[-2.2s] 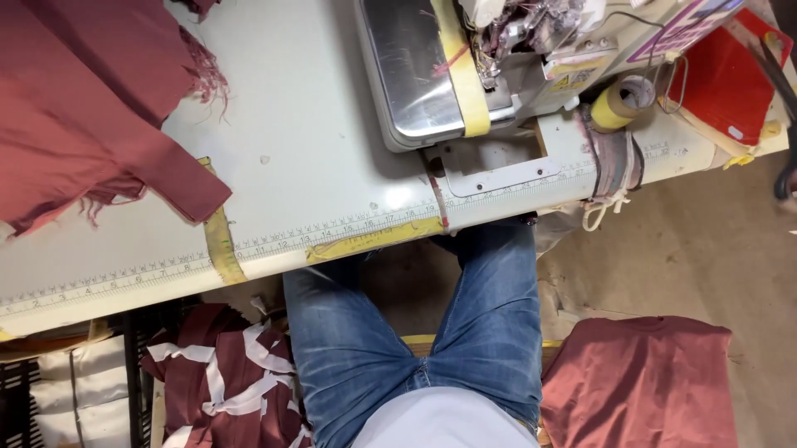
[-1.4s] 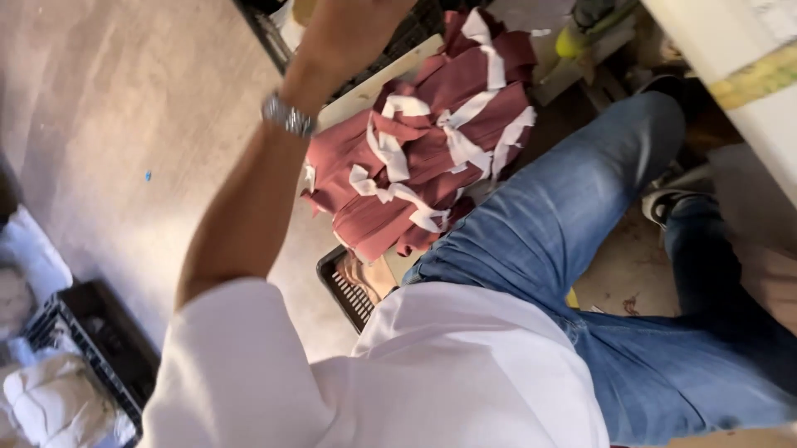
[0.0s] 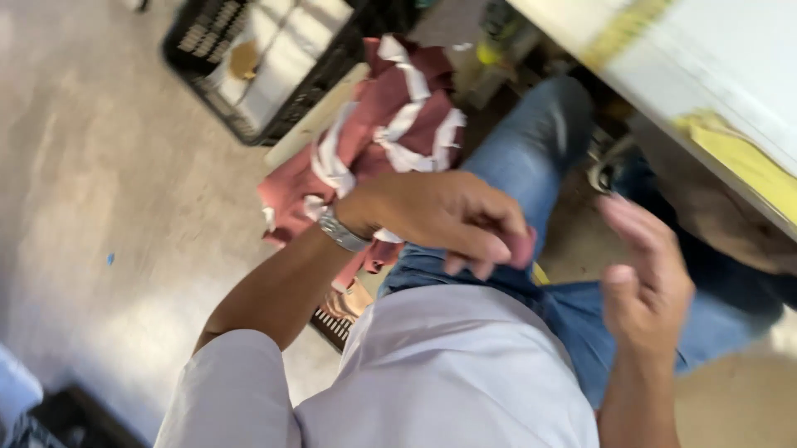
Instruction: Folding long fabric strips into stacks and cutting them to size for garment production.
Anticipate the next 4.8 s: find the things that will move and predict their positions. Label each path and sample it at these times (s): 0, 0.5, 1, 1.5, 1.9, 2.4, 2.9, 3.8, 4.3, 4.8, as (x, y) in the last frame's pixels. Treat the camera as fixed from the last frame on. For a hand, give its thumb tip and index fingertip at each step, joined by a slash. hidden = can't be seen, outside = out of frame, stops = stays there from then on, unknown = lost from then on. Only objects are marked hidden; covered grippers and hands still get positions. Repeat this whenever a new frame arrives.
maroon folded fabric band: (519, 246) (635, 285) (630, 275) (629, 289) outside (741, 119) outside (788, 94) (786, 89) outside
left hand: (501, 241)/(514, 246) (556, 239)/(545, 247) (584, 214)/(559, 222) (590, 228)/(566, 230) (687, 151)/(651, 149) outside outside (684, 3)/outside outside outside
right hand: (627, 252)/(625, 220) (752, 331)/(724, 318) (716, 320)/(681, 290) (701, 347)/(681, 345) outside outside outside outside outside outside

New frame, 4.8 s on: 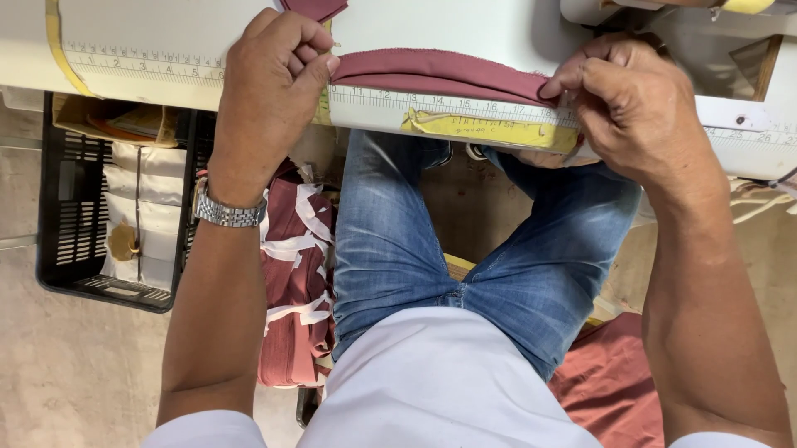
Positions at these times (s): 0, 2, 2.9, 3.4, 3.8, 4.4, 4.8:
bundle of maroon fabric strips: (241, 244) (241, 244) (241, 244) (241, 244) (241, 244) (255, 236) (251, 247)
loose white fabric tie: (217, 286) (217, 286) (217, 286) (176, 284) (205, 247) stops
left hand: (333, 58)/(332, 53) (302, 200)/(300, 197) (270, 315)/(251, 314) (170, 313)/(163, 311) (206, 335)/(205, 327) (229, 197)/(225, 177) (231, 188)/(241, 186)
right hand: (589, 100)/(552, 91) (707, 199)/(705, 189) (536, 227)/(531, 224) (537, 225)/(531, 223) stops

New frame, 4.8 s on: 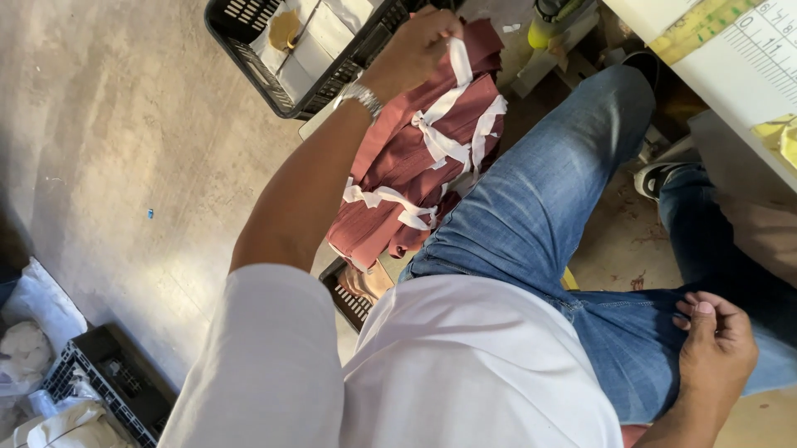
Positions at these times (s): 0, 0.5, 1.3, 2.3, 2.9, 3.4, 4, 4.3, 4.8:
bundle of maroon fabric strips: (405, 115) (400, 104) (369, 143) (372, 135) (366, 131) (365, 133) (358, 130) (358, 128) (362, 142)
long knotted white fabric tie: (460, 62) (437, 61) (463, 100) (474, 115) (476, 104) (474, 103) (486, 111) stops
left hand: (448, 46)/(459, 51) (422, 35)/(428, 25) (480, 157)/(482, 148) (468, 120)/(464, 102) (468, 115)/(464, 100) (471, 111)/(464, 97) (470, 126)/(465, 107) (473, 125)/(476, 117) (466, 109)/(466, 101)
right hand: (708, 303)/(700, 296) (670, 256)/(663, 251) (471, 151)/(478, 134) (486, 149)/(482, 140) (486, 137)/(485, 133) (478, 117)/(475, 109) (499, 140)/(506, 129) (494, 138)/(500, 127) (492, 126)/(497, 118)

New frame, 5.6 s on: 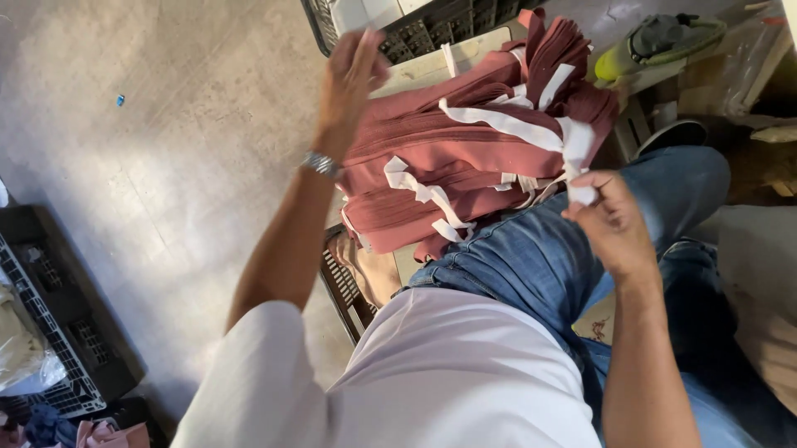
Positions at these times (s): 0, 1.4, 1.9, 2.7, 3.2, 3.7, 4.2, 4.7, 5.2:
bundle of maroon fabric strips: (473, 143) (444, 139) (454, 139) (472, 141) stops
long knotted white fabric tie: (567, 139) (578, 109) stops
white fabric tie: hidden (345, 170) (347, 172) (349, 178) (349, 185) (348, 165) (352, 176) (353, 152) (351, 161)
left hand: (373, 44)/(389, 47) (321, 170)/(326, 168) (339, 186)/(333, 181) (323, 184)/(328, 181) (326, 197)/(323, 179) (333, 175)/(337, 183) (220, 124)/(224, 128) (335, 183)/(344, 182) (307, 145)/(313, 142)
right hand: (577, 206)/(580, 187) (360, 197)/(338, 181) (377, 183)/(365, 164) (358, 184)/(340, 155) (351, 184)/(349, 185) (348, 183)/(355, 166) (357, 186)/(360, 181) (357, 185)/(369, 187) (361, 183)/(363, 179)

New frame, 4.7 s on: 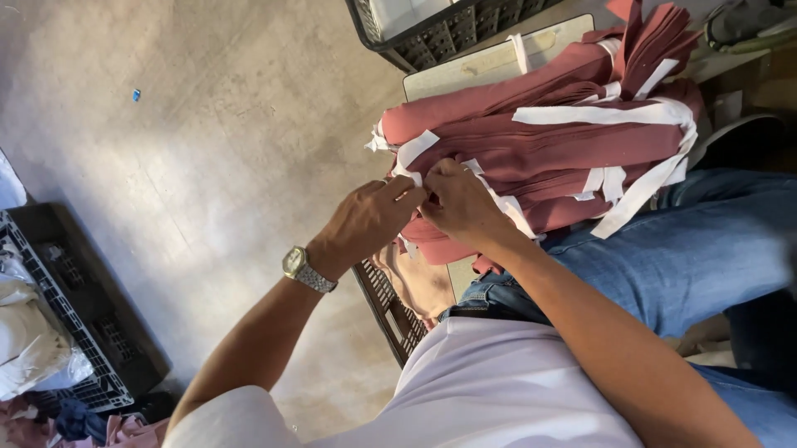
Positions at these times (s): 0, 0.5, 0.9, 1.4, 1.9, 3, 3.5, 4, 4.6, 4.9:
bundle of maroon fabric strips: (542, 147) (542, 147) (542, 147) (542, 147) (544, 153) (568, 149) (568, 149) (568, 149) (597, 133) (613, 134)
long knotted white fabric tie: (676, 116) (676, 116) (676, 116) (676, 116) (676, 116) (707, 136) (709, 79) (748, 226) stops
white fabric tie: (412, 162) (409, 172) (414, 189) (406, 186) (448, 240) (493, 237) stops
left hand: (407, 202)/(417, 201) (375, 161)/(382, 157) (402, 193)/(416, 185) (395, 186)/(402, 168) (401, 204)/(420, 181) (693, 121)/(699, 127) outside (739, 55)/(748, 31) (693, 109)/(706, 73) (792, 112)/outside
right hand: (422, 200)/(432, 201) (430, 199)/(431, 195) (432, 202)/(434, 195) (432, 213)/(429, 206) (477, 281)/(458, 253) (707, 139)/(710, 143) (704, 186)/(707, 193) (721, 366)/(718, 343) (767, 259)/(747, 240) (736, 161)/(739, 155)

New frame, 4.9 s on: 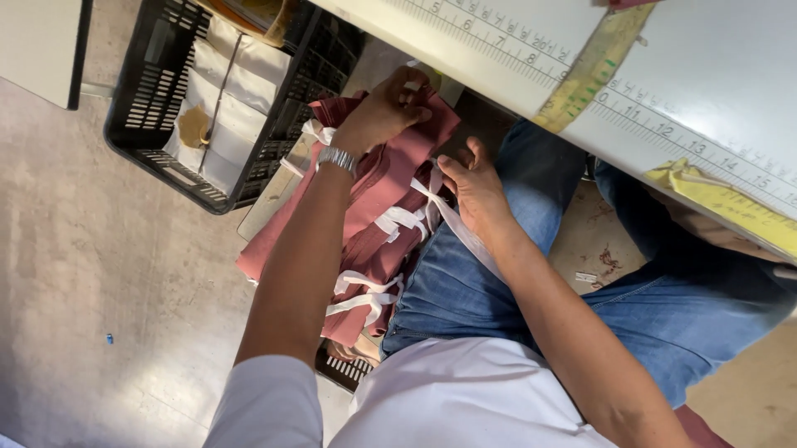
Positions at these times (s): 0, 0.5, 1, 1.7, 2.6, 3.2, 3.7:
bundle of maroon fabric strips: (380, 180) (401, 183) (397, 191) (394, 193) (396, 190) (400, 191) (401, 186)
left hand: (429, 121)/(427, 93) (418, 171)/(409, 123) (390, 193)/(374, 159) (395, 203)/(374, 181) (387, 199)/(374, 191) (392, 195)/(381, 169) (393, 197)/(381, 193)
right hand: (444, 159)/(465, 140) (420, 179)/(437, 132) (402, 202)/(419, 150) (397, 206)/(409, 158) (398, 204)/(411, 155) (400, 205)/(415, 152) (407, 206)/(424, 134)

